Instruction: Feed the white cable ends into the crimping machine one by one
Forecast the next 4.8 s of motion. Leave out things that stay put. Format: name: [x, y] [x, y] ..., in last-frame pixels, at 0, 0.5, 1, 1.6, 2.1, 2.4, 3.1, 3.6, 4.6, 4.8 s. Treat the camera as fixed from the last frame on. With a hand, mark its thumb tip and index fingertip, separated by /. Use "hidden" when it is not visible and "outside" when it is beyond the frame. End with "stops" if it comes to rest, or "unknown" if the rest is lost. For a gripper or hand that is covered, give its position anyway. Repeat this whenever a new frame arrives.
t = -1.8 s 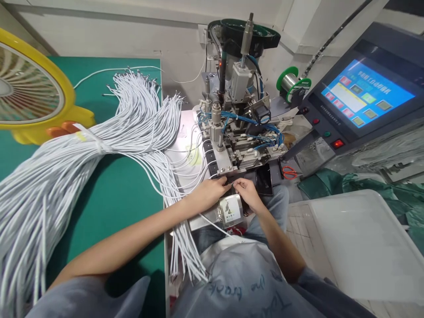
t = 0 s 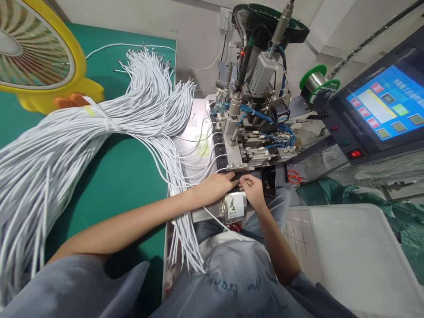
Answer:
white cable: [237, 180] [233, 182] [192, 179] hidden hidden hidden hidden hidden hidden hidden
white cable: [217, 220] [217, 220] [220, 221] [254, 207] [253, 200] [250, 202] [248, 194] [240, 183] [237, 179] [237, 179]
left hand: [228, 185]/[236, 184] [219, 186]/[220, 191] [215, 179]/[219, 176] [253, 210]/[256, 211] [249, 205]/[251, 206] [241, 199]/[246, 204] [241, 195]/[242, 197] [233, 187]/[232, 190] [225, 184]/[235, 182] [225, 184]/[234, 182]
right hand: [239, 179]/[240, 181] [239, 179]/[241, 186] [245, 221]/[242, 219] [254, 209]/[257, 198] [256, 203]/[254, 206] [253, 206]/[252, 208] [252, 194]/[250, 202] [244, 183]/[242, 189] [240, 179]/[240, 182] [240, 178]/[240, 180]

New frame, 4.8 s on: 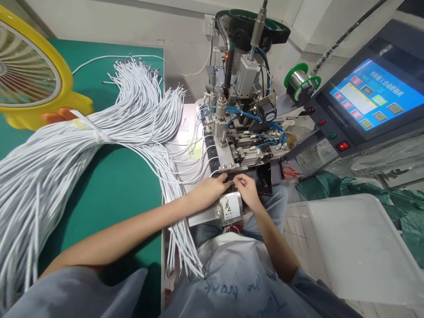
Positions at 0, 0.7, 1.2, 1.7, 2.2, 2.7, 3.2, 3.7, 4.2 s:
white cable: [231, 180] [230, 180] [230, 182] [231, 181] [230, 182] [228, 184] [185, 184] [185, 189] hidden
white cable: hidden hidden hidden hidden hidden hidden hidden [198, 230] [241, 197]
left hand: [220, 187]/[229, 183] [221, 187]/[228, 185] [220, 188]/[228, 184] [221, 188]/[228, 185] [216, 188]/[218, 190] [212, 188]/[214, 193] [211, 183]/[212, 186] [217, 186]/[217, 190] [241, 199]/[243, 199]
right hand: [234, 179]/[234, 182] [234, 179]/[230, 180] [231, 179]/[230, 181] [234, 178]/[231, 179] [231, 180]/[232, 181] [232, 179]/[235, 185] [221, 218]/[218, 225] [205, 240]/[203, 247] [241, 198]/[243, 197]

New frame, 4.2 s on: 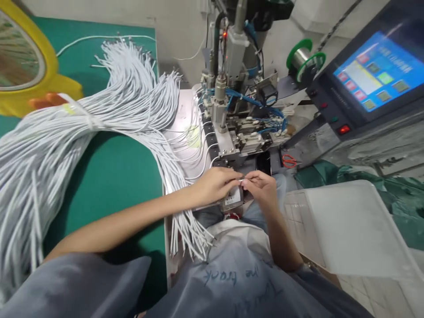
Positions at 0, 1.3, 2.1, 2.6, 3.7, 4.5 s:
white cable: [242, 180] [240, 170] [238, 170] [237, 169] [235, 171] [232, 169]
left hand: [242, 182]/[244, 183] [237, 174]/[242, 177] [231, 173]/[232, 175] [235, 172]/[235, 175] [228, 174]/[229, 179] [221, 174]/[228, 173]
right hand: [242, 181]/[243, 181] [243, 170]/[238, 173] [243, 171]/[240, 181] [241, 168]/[241, 183] [239, 169]/[238, 176] [235, 167]/[234, 170]

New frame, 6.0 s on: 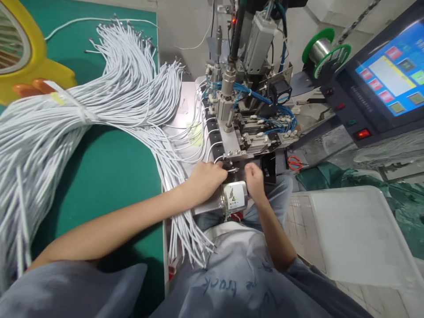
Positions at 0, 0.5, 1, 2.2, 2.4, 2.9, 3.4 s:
white cable: [229, 171] [185, 169] hidden hidden hidden hidden hidden
white cable: hidden [189, 206] [206, 232] [251, 188] [251, 186] [246, 183] [236, 170]
left hand: [215, 174]/[216, 179] [214, 166]/[215, 169] [252, 199]/[248, 198] [243, 189]/[248, 196] [242, 189]/[247, 193] [243, 186]/[243, 190] [221, 175]/[229, 173]

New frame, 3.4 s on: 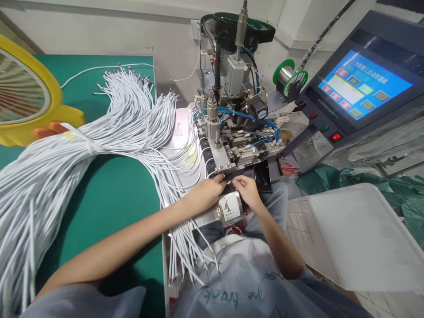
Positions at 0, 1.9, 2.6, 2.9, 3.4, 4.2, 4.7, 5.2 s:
white cable: [229, 182] [226, 184] [181, 186] hidden hidden hidden hidden hidden
white cable: hidden hidden [204, 215] [243, 203] [238, 187] stops
left hand: [215, 188]/[223, 185] [209, 188]/[209, 195] [217, 186]/[211, 191] [242, 206]/[242, 204] [234, 191]/[240, 193] [235, 191]/[243, 190] stops
right hand: [233, 181]/[232, 183] [236, 175]/[239, 183] [207, 223]/[202, 221] [237, 207]/[236, 211] [250, 185]/[242, 184] [242, 187]/[237, 185] [241, 188]/[235, 190] [240, 187]/[236, 192]

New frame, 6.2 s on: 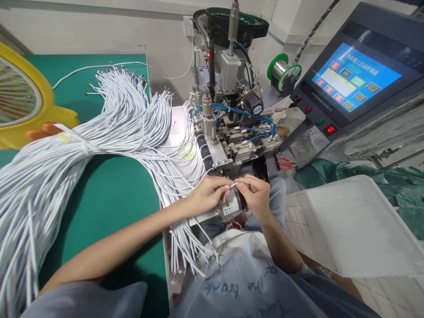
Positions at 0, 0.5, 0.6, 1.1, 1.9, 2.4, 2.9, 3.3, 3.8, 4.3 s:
white cable: [234, 184] [234, 186] [234, 185] [234, 187] [235, 185] [233, 185] [234, 186] [232, 180] [228, 178] [228, 177]
left hand: [230, 186]/[238, 191] [234, 190]/[238, 192] [233, 189]/[238, 191] [234, 190]/[237, 194] [228, 189]/[234, 193] [228, 189]/[231, 188] [229, 190]/[232, 191] [229, 183]/[232, 190] [219, 183]/[224, 183] [216, 184]/[227, 179]
right hand: [237, 182]/[231, 184] [237, 183]/[234, 191] [237, 184]/[233, 191] [237, 184]/[234, 192] [237, 184]/[240, 195] [237, 185]/[238, 196] [238, 185]/[242, 200] [236, 179]/[231, 184] [231, 178]/[229, 179] [230, 177]/[230, 179]

